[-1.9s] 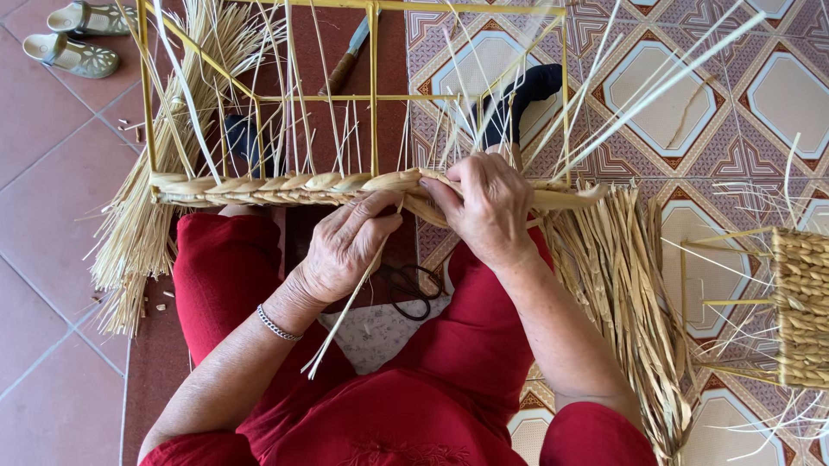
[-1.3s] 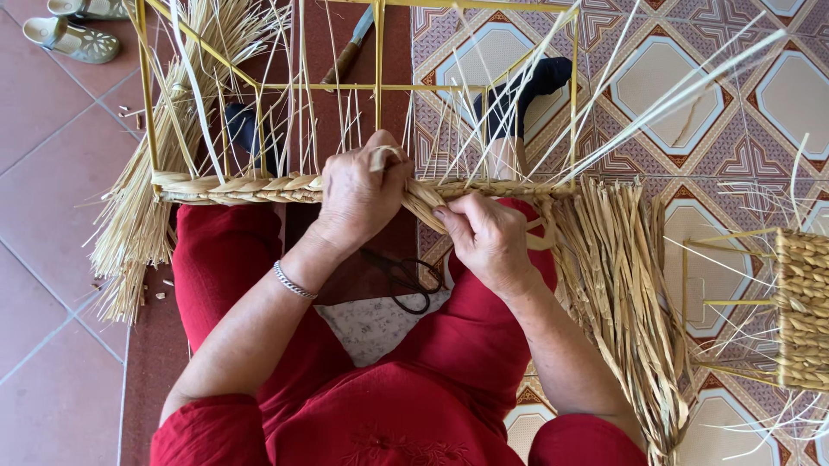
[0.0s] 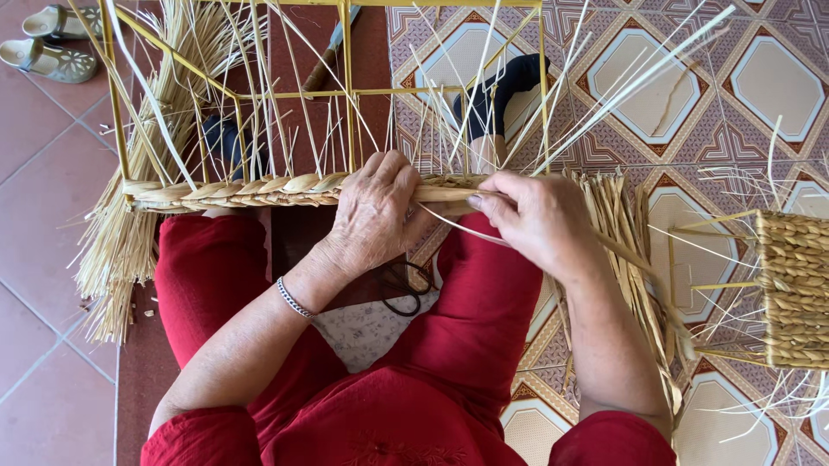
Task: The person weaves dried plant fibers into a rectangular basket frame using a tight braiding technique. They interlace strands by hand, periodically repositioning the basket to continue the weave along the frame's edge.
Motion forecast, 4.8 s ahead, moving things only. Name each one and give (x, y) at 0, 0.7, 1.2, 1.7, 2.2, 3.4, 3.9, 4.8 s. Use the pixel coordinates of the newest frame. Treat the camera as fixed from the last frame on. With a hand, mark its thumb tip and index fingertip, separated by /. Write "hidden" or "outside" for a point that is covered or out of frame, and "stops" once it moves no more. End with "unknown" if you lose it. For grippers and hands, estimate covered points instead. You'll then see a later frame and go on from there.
left hand: (427, 204)/(412, 182) (402, 176)/(395, 164) (404, 170)/(408, 129) (442, 162)/(434, 161) (404, 200)/(433, 160) (427, 196)/(433, 187) (438, 153)/(429, 148) (430, 176)/(436, 168)
right hand: (477, 200)/(484, 202) (439, 181)/(462, 187) (443, 216)/(471, 199) (457, 203)/(466, 174) (481, 194)/(493, 183) (454, 165)/(490, 144) (476, 190)/(501, 178) (469, 216)/(488, 183)

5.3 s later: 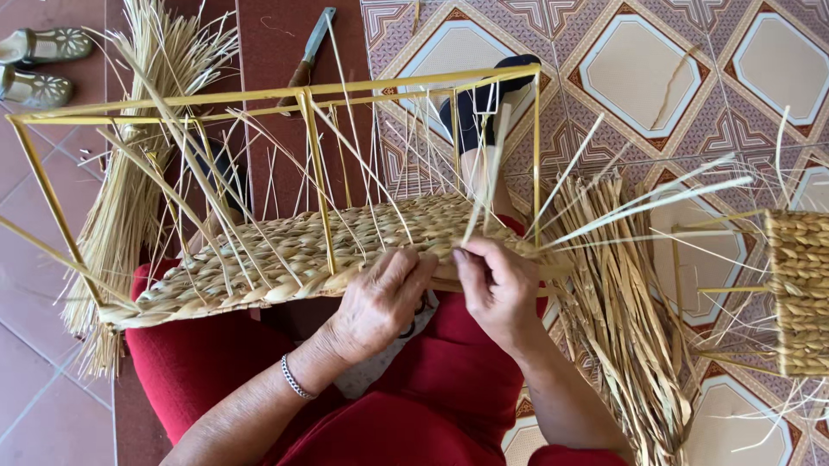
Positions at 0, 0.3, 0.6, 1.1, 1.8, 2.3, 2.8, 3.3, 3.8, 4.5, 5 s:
yellow wire basket frame with partly woven fibers: (311, 201) (308, 197) (314, 204) (299, 170) (301, 147) (307, 156) (303, 152) (289, 150) (273, 150) (282, 154) (284, 150)
left hand: (414, 287)/(432, 252) (428, 283)/(430, 252) (420, 296)/(434, 261) (429, 256)/(427, 232) (421, 214)/(440, 192) (444, 244)/(455, 214) (434, 228)/(430, 222) (425, 189)/(415, 150) (437, 204)/(441, 194) (471, 232)/(454, 212) (453, 221)/(451, 214)
right hand: (462, 249)/(463, 245) (466, 258)/(462, 252) (475, 275)/(467, 270) (476, 230)/(484, 215) (465, 257)/(475, 236) (479, 223)/(494, 216) (470, 211)/(486, 204) (471, 210)/(482, 213) (479, 228)/(481, 213) (509, 222)/(515, 223) (468, 191)/(492, 192)

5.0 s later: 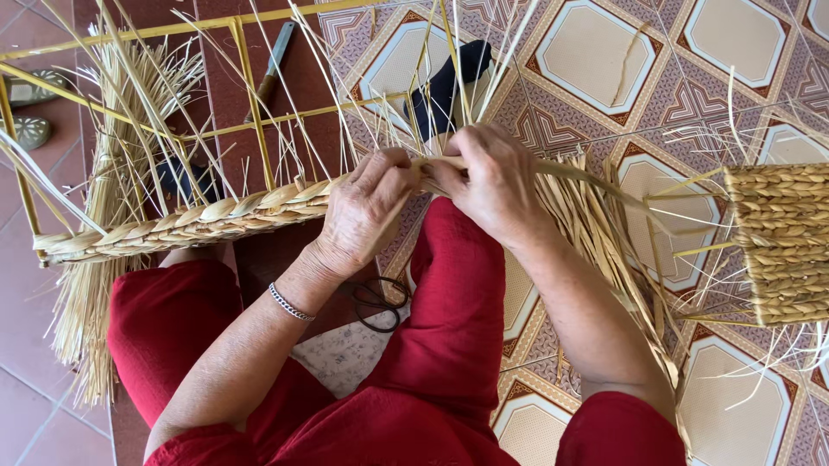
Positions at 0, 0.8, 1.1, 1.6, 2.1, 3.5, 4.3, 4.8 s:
left hand: (415, 183)/(410, 175) (426, 146)/(431, 143) (422, 186)/(448, 162) (456, 188)/(436, 175) (446, 182)/(436, 176) (479, 195)/(457, 164) (459, 175)/(460, 159) (457, 143)/(435, 153)
right hand: (430, 158)/(453, 155) (459, 209)/(463, 186) (479, 181)/(486, 172) (487, 176)/(491, 181) (453, 158)/(482, 151) (491, 154)/(501, 146) (487, 157)/(491, 151) (482, 166)/(490, 164)

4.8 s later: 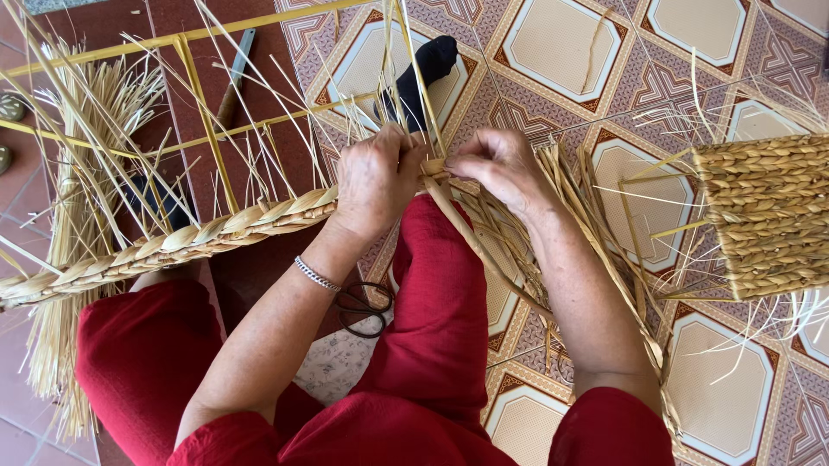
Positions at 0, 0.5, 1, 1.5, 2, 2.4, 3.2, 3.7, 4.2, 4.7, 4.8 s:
yellow wire basket frame with partly woven fibers: (207, 142) (207, 140) (211, 145) (216, 151) (210, 148) (212, 141) (196, 165) (204, 184) (87, 214) (20, 159) outside
left hand: (425, 146)/(403, 159) (429, 160)/(438, 138) (438, 158)/(420, 156) (455, 169)/(425, 160) (439, 192)/(431, 158) (435, 191)/(444, 172) (438, 196)/(438, 168) (446, 160)/(441, 129) outside unknown
right hand: (454, 167)/(461, 164) (437, 207)/(439, 195) (450, 143)/(448, 135) (449, 136)/(436, 115) (481, 133)/(471, 138) (513, 155)/(500, 152) (474, 164)/(462, 161) (452, 181)/(438, 161) (334, 152)/(339, 137) (154, 103)/(173, 17) (134, 107)/(151, 10)

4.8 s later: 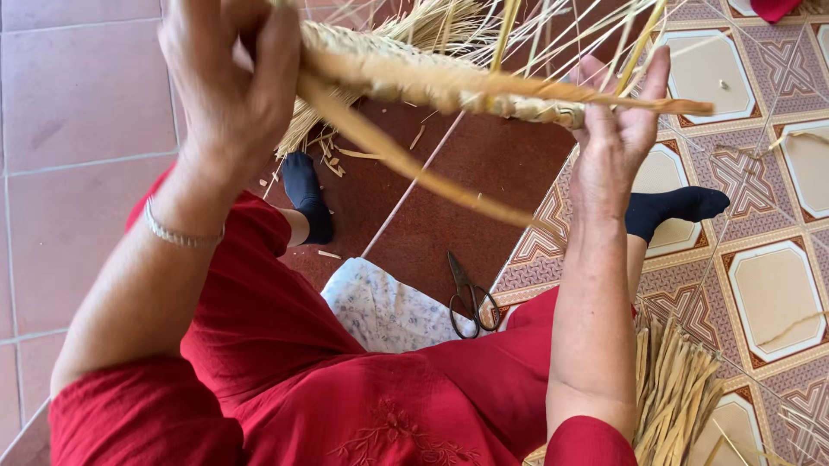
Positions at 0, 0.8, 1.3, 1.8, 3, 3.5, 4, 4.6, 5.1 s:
yellow wire basket frame with partly woven fibers: (460, 45) (426, 83) (426, 83) (413, 97) (411, 106) (421, 85) (423, 83) (419, 90) (417, 105)
left hand: (268, 34)/(261, 22) (326, 135)/(321, 125) (329, 136)/(334, 127) (304, 210)/(318, 163) (313, 206)/(312, 195) (345, 173)/(336, 162) (354, 163)/(347, 154) (359, 180)/(355, 175) (362, 170)/(360, 163)
right hand: (593, 89)/(663, 53) (515, 126)/(555, 93) (507, 145)/(529, 134) (432, 208)/(424, 174) (351, 186)/(347, 180) (384, 185)/(382, 168) (386, 181)/(388, 176) (377, 169)/(397, 162) (404, 209)/(421, 214)

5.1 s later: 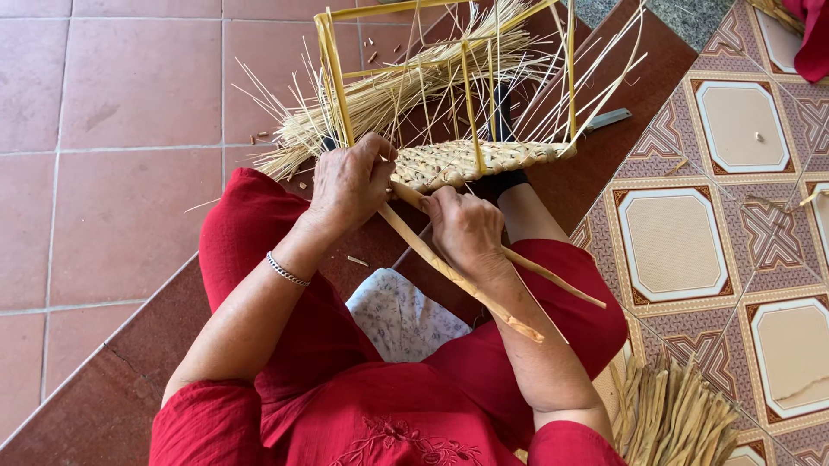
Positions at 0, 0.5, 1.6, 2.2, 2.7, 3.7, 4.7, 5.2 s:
yellow wire basket frame with partly woven fibers: (451, 101) (455, 96) (449, 94) (440, 98) (445, 96) (439, 98) (425, 104) (424, 97)
left hand: (390, 159)/(389, 152) (391, 164)/(389, 148) (409, 177)/(414, 171) (401, 175)/(405, 170) (374, 229)/(413, 158) (415, 189)/(413, 166) (341, 164)/(326, 141) (336, 186)/(328, 164)
right hand: (425, 202)/(440, 208) (428, 205)/(429, 204) (424, 166)/(420, 159) (400, 214)/(402, 202) (417, 182)/(421, 160) (431, 180)/(423, 172) (435, 186)/(469, 184) (428, 184)/(456, 185)

